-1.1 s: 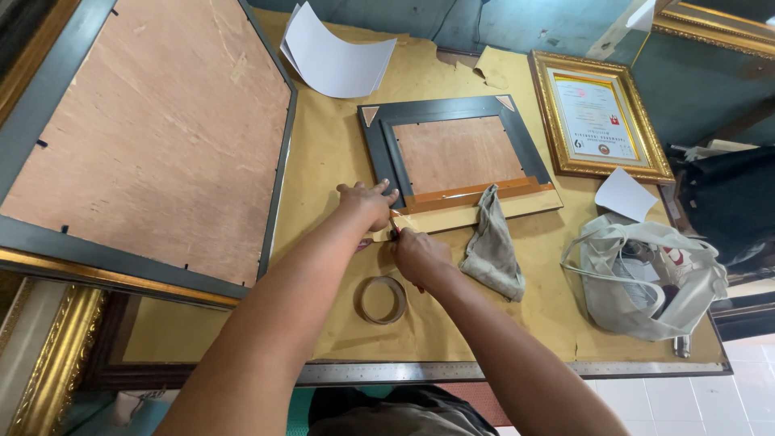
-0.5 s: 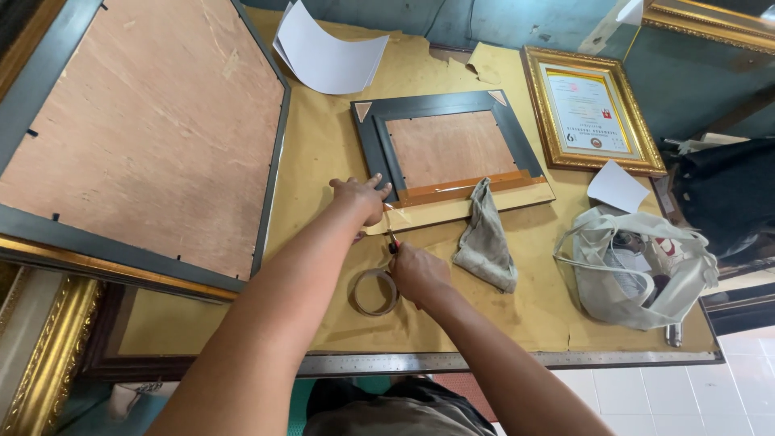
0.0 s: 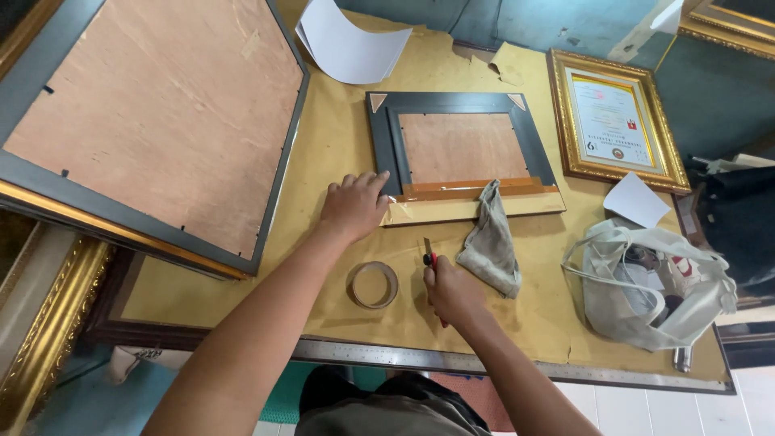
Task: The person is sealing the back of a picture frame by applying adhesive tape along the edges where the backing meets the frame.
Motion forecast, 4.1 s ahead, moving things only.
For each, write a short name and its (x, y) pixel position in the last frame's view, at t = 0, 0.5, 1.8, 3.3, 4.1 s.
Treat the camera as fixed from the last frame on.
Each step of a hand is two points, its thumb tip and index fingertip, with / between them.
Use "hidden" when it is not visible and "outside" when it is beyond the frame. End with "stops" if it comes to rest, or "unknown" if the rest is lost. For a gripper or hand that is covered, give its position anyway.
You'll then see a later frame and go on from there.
red utility knife: (431, 262) (409, 250) (454, 275) stops
grey cloth rag: (490, 243) (490, 243) (493, 212) (382, 186) (552, 197)
left hand: (384, 198)/(388, 177) (344, 232)/(307, 207) (431, 254)/(428, 231) (404, 261)/(395, 235) (421, 251)/(405, 218)
right hand: (422, 272)/(434, 283) (400, 257)/(414, 263) (487, 258)/(490, 232) (395, 225)/(382, 199) (561, 229)/(565, 196)

